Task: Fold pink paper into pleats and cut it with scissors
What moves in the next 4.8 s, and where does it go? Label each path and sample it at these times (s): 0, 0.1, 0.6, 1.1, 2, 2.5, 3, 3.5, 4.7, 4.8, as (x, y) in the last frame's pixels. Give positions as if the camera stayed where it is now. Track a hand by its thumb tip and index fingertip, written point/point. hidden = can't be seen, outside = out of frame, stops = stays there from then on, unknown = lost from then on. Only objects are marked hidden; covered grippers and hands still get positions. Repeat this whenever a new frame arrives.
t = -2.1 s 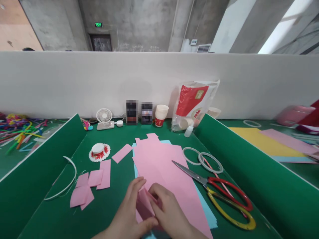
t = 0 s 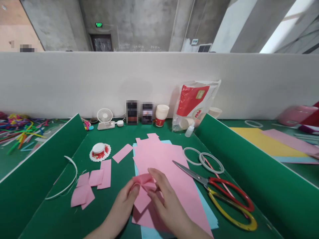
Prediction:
creased pink paper square: (143, 189) (143, 186) (144, 183) (144, 187) (151, 195) (149, 192) (149, 187) (148, 191) (142, 197) (143, 198)
left hand: (141, 184)/(146, 183) (139, 181)/(144, 181) (139, 182)/(143, 178) (141, 191)/(147, 182) (141, 195)/(150, 185) (147, 189)/(153, 187) (146, 188)/(151, 186) (148, 193)/(153, 184) (145, 184)/(153, 186) (144, 183)/(152, 185)
right hand: (151, 188)/(146, 170) (152, 186)/(150, 166) (154, 185)/(151, 168) (151, 185)/(148, 185) (155, 180)/(155, 189) (153, 180)/(150, 176) (156, 176)/(158, 164) (158, 177)/(155, 180) (151, 190)/(146, 189) (151, 190)/(146, 190)

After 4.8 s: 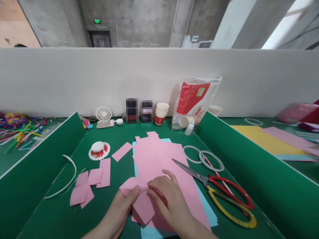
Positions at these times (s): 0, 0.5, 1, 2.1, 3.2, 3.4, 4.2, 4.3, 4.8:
creased pink paper square: (142, 197) (142, 202) (144, 210) (146, 214) (145, 209) (146, 209) (145, 200) (145, 189) (147, 190)
left hand: (143, 182)/(152, 184) (143, 183)/(140, 192) (142, 193)/(148, 198) (139, 198)/(143, 205) (137, 194)/(143, 198) (142, 194)/(146, 199) (139, 186)/(141, 192) (136, 179)/(137, 184) (138, 176)/(141, 174)
right hand: (150, 189)/(145, 188) (151, 188)/(148, 194) (150, 194)/(147, 201) (153, 197)/(147, 196) (152, 194)/(148, 199) (152, 193)/(148, 200) (154, 187)/(152, 177) (155, 183)/(157, 169) (152, 183)/(148, 185)

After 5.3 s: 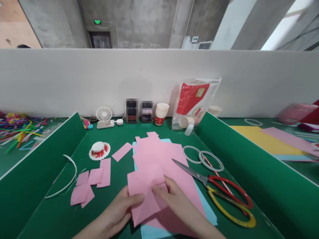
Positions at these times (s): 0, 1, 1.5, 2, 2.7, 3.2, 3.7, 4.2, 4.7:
creased pink paper square: (147, 193) (142, 191) (142, 195) (144, 206) (144, 207) (145, 211) (146, 214) (146, 215) (142, 196)
left hand: (149, 193)/(150, 183) (146, 188)/(149, 182) (148, 187)/(150, 184) (146, 193)/(149, 189) (144, 191)/(147, 193) (142, 196)/(146, 202) (139, 198)/(147, 204) (140, 199)/(146, 206) (135, 180)/(136, 187)
right hand: (153, 183)/(150, 181) (150, 187)/(147, 179) (151, 184)/(148, 188) (148, 189)/(143, 193) (150, 191)/(145, 195) (151, 195)/(145, 200) (152, 200)/(148, 204) (153, 200)/(147, 204) (150, 183)/(156, 179)

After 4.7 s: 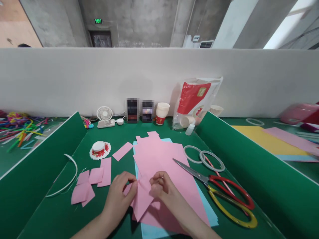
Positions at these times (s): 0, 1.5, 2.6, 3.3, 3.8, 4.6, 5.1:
creased pink paper square: (142, 196) (144, 188) (143, 200) (146, 211) (148, 194) (146, 195) (145, 198)
left hand: (135, 180)/(136, 186) (146, 185)/(144, 190) (138, 185)/(138, 180) (141, 197)/(145, 203) (138, 184)/(138, 189) (142, 192)/(143, 199) (140, 191)/(142, 196)
right hand: (150, 182)/(157, 179) (156, 182)/(151, 177) (152, 189)/(147, 195) (153, 199)/(147, 204) (154, 185)/(154, 168) (151, 186)/(150, 178) (147, 192)/(147, 185)

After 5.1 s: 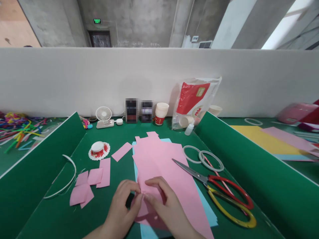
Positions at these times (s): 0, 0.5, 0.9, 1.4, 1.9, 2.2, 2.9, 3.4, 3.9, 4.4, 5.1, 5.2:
creased pink paper square: (145, 199) (146, 204) (147, 199) (147, 194) (141, 198) (141, 193) (144, 211) (146, 209) (144, 209) (143, 204) (144, 207) (144, 208)
left hand: (139, 192)/(141, 197) (141, 193)/(146, 191) (139, 179)/(143, 177) (140, 187)/(149, 183) (146, 190)/(150, 180) (138, 182)/(138, 180) (140, 195)/(143, 200) (140, 196)/(144, 196) (141, 195)/(147, 199) (141, 190)/(145, 193) (142, 191)/(145, 196) (142, 191)/(145, 197)
right hand: (146, 192)/(146, 185) (149, 190)/(147, 184) (152, 187)/(151, 182) (157, 182)/(154, 180) (150, 189)/(147, 190) (152, 187)/(149, 191) (149, 196)/(142, 202) (151, 193)/(144, 196) (149, 191)/(145, 198) (149, 191)/(145, 192) (148, 190)/(145, 197) (148, 191)/(145, 197)

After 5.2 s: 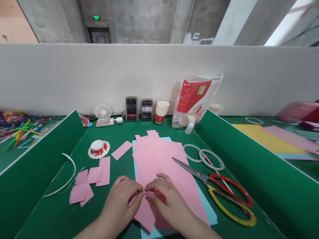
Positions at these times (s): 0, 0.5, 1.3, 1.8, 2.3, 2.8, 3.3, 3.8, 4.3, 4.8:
creased pink paper square: (144, 207) (145, 209) (146, 216) (147, 216) (146, 215) (147, 197) (146, 190) (145, 188) (141, 188) (141, 192)
left hand: (141, 190)/(145, 196) (138, 194)/(142, 201) (137, 198)/(143, 203) (137, 199)/(144, 205) (136, 200)/(145, 204) (136, 185)/(139, 189) (138, 178)/(138, 169) (145, 186)/(143, 188) (146, 187)/(149, 186) (135, 181)/(131, 176)
right hand: (148, 190)/(144, 196) (150, 194)/(144, 198) (151, 199)/(146, 203) (151, 200)/(148, 203) (150, 198)/(147, 203) (155, 185)/(156, 169) (154, 180)/(161, 179) (158, 182)/(158, 167) (149, 188)/(146, 185) (150, 188)/(147, 190)

